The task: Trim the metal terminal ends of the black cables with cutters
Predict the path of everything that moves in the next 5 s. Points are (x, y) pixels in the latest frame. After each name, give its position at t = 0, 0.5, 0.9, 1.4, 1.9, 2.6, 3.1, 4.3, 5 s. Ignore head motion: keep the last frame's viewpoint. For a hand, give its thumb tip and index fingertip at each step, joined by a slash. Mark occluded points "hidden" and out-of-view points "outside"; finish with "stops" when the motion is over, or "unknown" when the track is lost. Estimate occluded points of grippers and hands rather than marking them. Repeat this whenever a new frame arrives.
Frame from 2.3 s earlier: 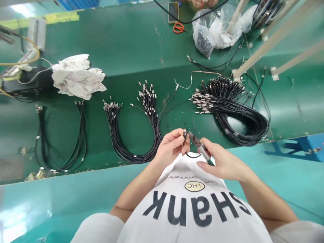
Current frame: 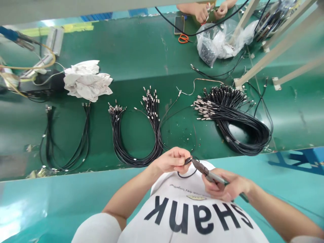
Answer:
cutters with grey-green handles: (215, 178) (231, 154) (218, 149) (222, 141) (216, 161) (233, 169) (234, 168) (230, 174) (225, 171)
single black cable with metal ends: (182, 176) (190, 155) (201, 159) (199, 148) (174, 149) (196, 156) (199, 156) (199, 150) (199, 145)
left hand: (186, 163)/(187, 167) (192, 158)/(195, 156) (201, 161)/(202, 161) (196, 158)/(199, 159) (194, 157)/(192, 153) (215, 165)/(216, 162) (215, 166)/(216, 163) (216, 167)/(216, 165) (214, 160)/(215, 164)
right hand: (231, 208)/(218, 190) (222, 166)/(223, 162) (209, 160)/(211, 154) (207, 149)/(213, 144) (208, 168)/(210, 162) (242, 180)/(239, 175) (250, 174)/(246, 173) (245, 184)/(238, 179) (235, 182)/(232, 178)

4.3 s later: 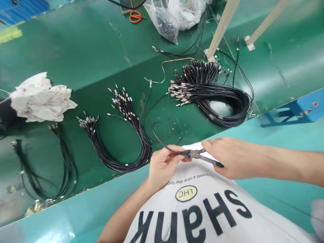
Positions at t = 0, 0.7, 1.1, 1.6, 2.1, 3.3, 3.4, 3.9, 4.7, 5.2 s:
cutters with grey-green handles: (204, 156) (198, 154) (196, 154) (195, 146) (195, 148) (198, 153) (197, 153) (198, 151) (197, 149) (196, 149)
single black cable with metal ends: (161, 142) (160, 136) (165, 138) (172, 140) (178, 140) (155, 143) (154, 144) (156, 140) (175, 145) (170, 137)
left hand: (183, 154)/(183, 152) (177, 149)/(183, 152) (172, 148)/(178, 156) (174, 148)/(175, 165) (176, 148)/(174, 163) (177, 154)/(178, 149) (177, 154)/(177, 149) (177, 154)/(177, 150) (178, 161)/(176, 160) (179, 154)/(176, 146)
right hand: (218, 162)/(211, 158) (209, 162)/(205, 159) (205, 157)/(201, 156) (205, 136)/(203, 140) (208, 138)/(205, 143) (213, 157)/(211, 157) (212, 158)/(210, 158) (209, 151)/(208, 152) (208, 137)/(207, 142) (209, 156)/(207, 154)

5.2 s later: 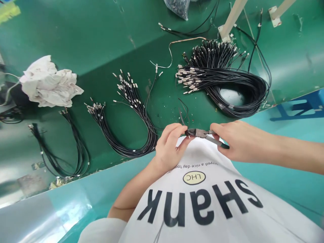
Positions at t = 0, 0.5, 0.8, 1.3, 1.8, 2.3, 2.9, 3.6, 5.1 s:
cutters with grey-green handles: (208, 136) (208, 135) (209, 132) (211, 131) (213, 129) (211, 132) (205, 128) (206, 130) (208, 128)
single black cable with metal ends: (182, 122) (194, 125) (199, 143) (200, 148) (193, 153) (192, 156) (189, 152) (184, 143) (192, 144)
left hand: (191, 139)/(189, 130) (183, 132)/(188, 128) (184, 128)/(189, 132) (187, 128)/(189, 135) (186, 129)/(184, 138) (187, 130)/(186, 138) (180, 123)/(182, 134) (182, 125)/(183, 134) (184, 129)/(185, 138)
right hand: (222, 143)/(221, 141) (218, 143)/(218, 140) (216, 131)/(214, 132) (221, 128)/(219, 129) (221, 129)/(216, 122) (222, 130)/(222, 131) (209, 130)/(207, 130) (212, 138)/(213, 136) (219, 132)/(218, 129)

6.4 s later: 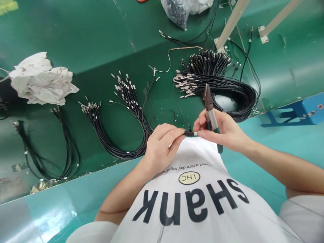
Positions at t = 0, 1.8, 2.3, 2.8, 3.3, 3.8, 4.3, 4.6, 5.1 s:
cutters with grey-green handles: (213, 119) (204, 112) (201, 123) (198, 124) (200, 125) (200, 129) (201, 131) (201, 132) (200, 135)
single black cable with metal ends: (188, 134) (188, 127) (175, 120) (175, 122) (175, 123) (180, 125) (179, 128) stops
right hand: (199, 134)/(203, 126) (199, 124)/(202, 116) (207, 130)/(205, 121) (206, 132)/(205, 124) (210, 126)/(208, 126) (211, 134)/(207, 128) (211, 131)/(208, 131) (211, 134)/(209, 130) (206, 146)/(207, 140)

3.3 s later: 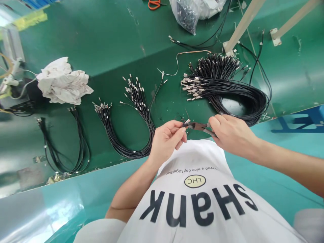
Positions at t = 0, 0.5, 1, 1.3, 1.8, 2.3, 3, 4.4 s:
cutters with grey-green handles: (207, 130) (206, 133) (207, 135) (207, 136) (206, 140) (206, 134) (203, 138) (215, 150)
single black cable with metal ends: (182, 126) (187, 129) (186, 132) (186, 132) (184, 132) (184, 129) (182, 129) (194, 154)
left hand: (185, 129)/(186, 131) (190, 132)/(188, 134) (186, 134)/(187, 134) (187, 133)/(189, 136) (186, 135)/(189, 135) (184, 132)/(185, 139) (183, 134)/(184, 138) (192, 156)/(196, 163)
right hand: (217, 131)/(215, 130) (218, 139)/(214, 132) (218, 136)/(214, 136) (217, 138)/(215, 135) (212, 150)/(213, 145) (213, 139)/(212, 133) (208, 143)/(208, 141) (227, 151)/(224, 146)

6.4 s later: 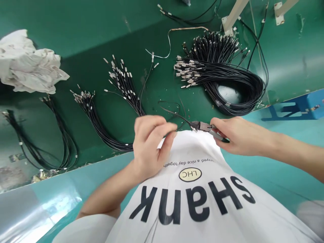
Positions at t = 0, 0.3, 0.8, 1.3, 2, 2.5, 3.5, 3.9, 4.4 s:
cutters with grey-green handles: (212, 130) (207, 129) (207, 127) (213, 135) (204, 128) (210, 136) (202, 136) (210, 139) (206, 137)
single black cable with metal ends: (179, 116) (176, 114) (173, 116) (175, 117) (173, 116) (177, 116) (172, 113) (174, 114) (175, 117)
left hand: (177, 132)/(181, 127) (191, 128)/(191, 127) (191, 130)/(191, 127) (190, 135)/(191, 135) (186, 133)/(186, 132) (189, 134)/(188, 136) (186, 132)/(184, 132) (190, 136)/(185, 139) (183, 126)/(182, 127)
right hand: (218, 139)/(218, 137) (213, 135)/(213, 133) (216, 128)/(217, 128) (219, 149)/(220, 142) (211, 127)/(211, 127) (217, 153)/(214, 148) (202, 143)/(205, 141) (223, 153)/(217, 152) (210, 147)/(214, 144)

